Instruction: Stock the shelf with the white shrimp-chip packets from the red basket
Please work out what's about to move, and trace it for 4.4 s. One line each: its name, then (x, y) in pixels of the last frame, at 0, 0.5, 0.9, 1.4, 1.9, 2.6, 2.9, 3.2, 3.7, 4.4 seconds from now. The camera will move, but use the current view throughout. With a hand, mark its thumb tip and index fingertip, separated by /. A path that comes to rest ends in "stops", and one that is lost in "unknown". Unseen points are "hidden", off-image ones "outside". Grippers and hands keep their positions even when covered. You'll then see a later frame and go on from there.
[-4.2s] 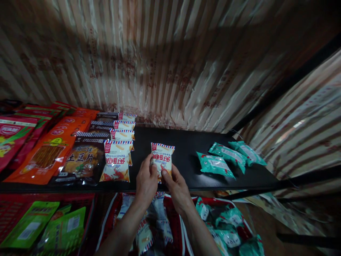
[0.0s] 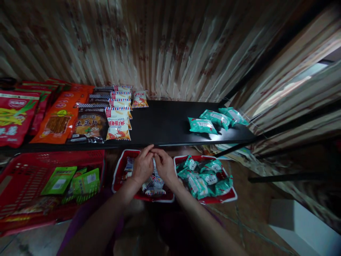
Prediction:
white shrimp-chip packet: hidden hidden (151, 166) (152, 167) (158, 160) (159, 139) (156, 130) (156, 131) (161, 137) (166, 136)
left hand: (149, 157)/(157, 155) (141, 168)/(146, 163) (142, 166)/(147, 162) (144, 162)/(147, 160) (152, 148)/(152, 148) (152, 123)/(151, 128) (146, 115)/(146, 120) (148, 116)/(147, 120) (154, 121)/(155, 126) (165, 139)/(162, 130)
right hand: (156, 154)/(151, 150) (153, 164)/(149, 161) (159, 161)/(155, 159) (165, 155)/(158, 159) (166, 154)/(160, 152) (169, 128)/(162, 129) (163, 137)/(159, 125) (168, 129)/(162, 123) (171, 123)/(170, 126) (178, 122)/(178, 122)

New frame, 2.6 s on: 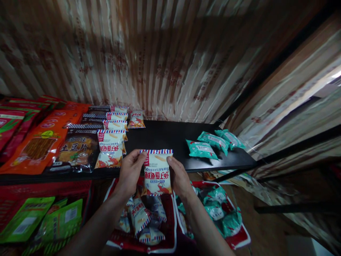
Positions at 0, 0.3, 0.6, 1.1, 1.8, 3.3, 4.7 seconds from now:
white shrimp-chip packet: (157, 172) (153, 160) (153, 161) (159, 169) (164, 165) (175, 171) (158, 137)
left hand: (149, 152)/(148, 157) (142, 143)/(142, 147) (144, 144)/(143, 147) (151, 150)/(152, 155) (164, 171)/(160, 157) (164, 171)/(166, 173) (151, 150)/(152, 148)
right hand: (168, 158)/(160, 157) (162, 170)/(157, 152) (167, 160)/(160, 150) (170, 152)/(168, 154) (178, 150)/(176, 149) (184, 150)/(184, 152) (178, 151)/(177, 154)

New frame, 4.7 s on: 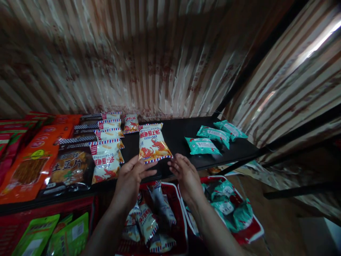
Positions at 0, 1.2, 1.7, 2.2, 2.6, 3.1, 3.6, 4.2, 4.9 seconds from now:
white shrimp-chip packet: (153, 143) (149, 161) (149, 165) (165, 167) (168, 178) (158, 173) (160, 171) (164, 172) (168, 167)
right hand: (176, 155)/(176, 157) (158, 176)/(159, 172) (166, 165)/(168, 168) (182, 164)/(184, 162) (187, 172)/(188, 168) (181, 173)/(185, 172) (186, 172)/(191, 172) (186, 161)/(188, 163) (198, 170)/(200, 171)

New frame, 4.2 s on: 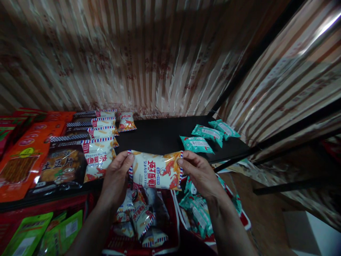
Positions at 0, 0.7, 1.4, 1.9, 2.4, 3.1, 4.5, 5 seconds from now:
white shrimp-chip packet: (156, 170) (158, 166) (143, 155) (144, 163) (141, 162) (145, 168) (145, 168) (153, 161)
left hand: (137, 153)/(135, 153) (130, 156)/(130, 153) (117, 151)/(117, 149) (125, 152)/(125, 152) (122, 151)/(120, 153) (127, 152)/(129, 156) (136, 157)/(137, 153) (153, 168)/(152, 161)
right hand: (178, 160)/(180, 161) (187, 169)/(190, 169) (159, 184)/(151, 189) (155, 194)/(148, 195) (155, 194)/(148, 191) (153, 183)/(150, 182) (148, 189)/(153, 191) (153, 184)/(156, 185)

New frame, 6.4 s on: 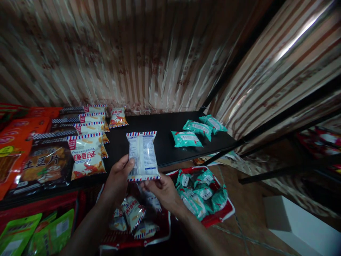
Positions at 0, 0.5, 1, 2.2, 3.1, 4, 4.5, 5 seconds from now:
white shrimp-chip packet: (143, 156) (153, 166) (153, 165) (156, 169) (142, 151) (129, 144) stops
left hand: (137, 159)/(140, 154) (148, 166)/(148, 160) (148, 167)/(147, 157) (154, 175)/(153, 164) (143, 160)/(142, 152) (130, 151)/(130, 144) (130, 150)/(130, 142) (127, 148)/(127, 141)
right hand: (144, 181)/(143, 182) (177, 146)/(169, 145) (170, 145)/(169, 148) (169, 143)/(167, 147) (163, 145)/(159, 143) (146, 156)/(144, 151) (145, 153)/(144, 150) (144, 153)/(143, 151)

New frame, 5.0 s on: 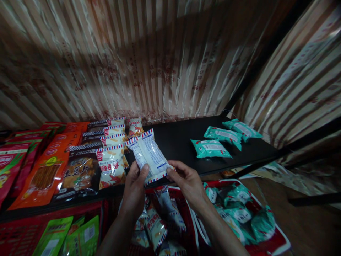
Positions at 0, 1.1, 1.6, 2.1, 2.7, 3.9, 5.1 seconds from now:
white shrimp-chip packet: (149, 156) (160, 157) (158, 155) (154, 155) (151, 154) (137, 134) (135, 133)
right hand: (166, 168)/(164, 165) (163, 178)/(165, 152) (167, 165)/(163, 158) (163, 162)/(158, 159) (159, 159)/(156, 159) (143, 138)/(143, 138) (138, 137)/(139, 135)

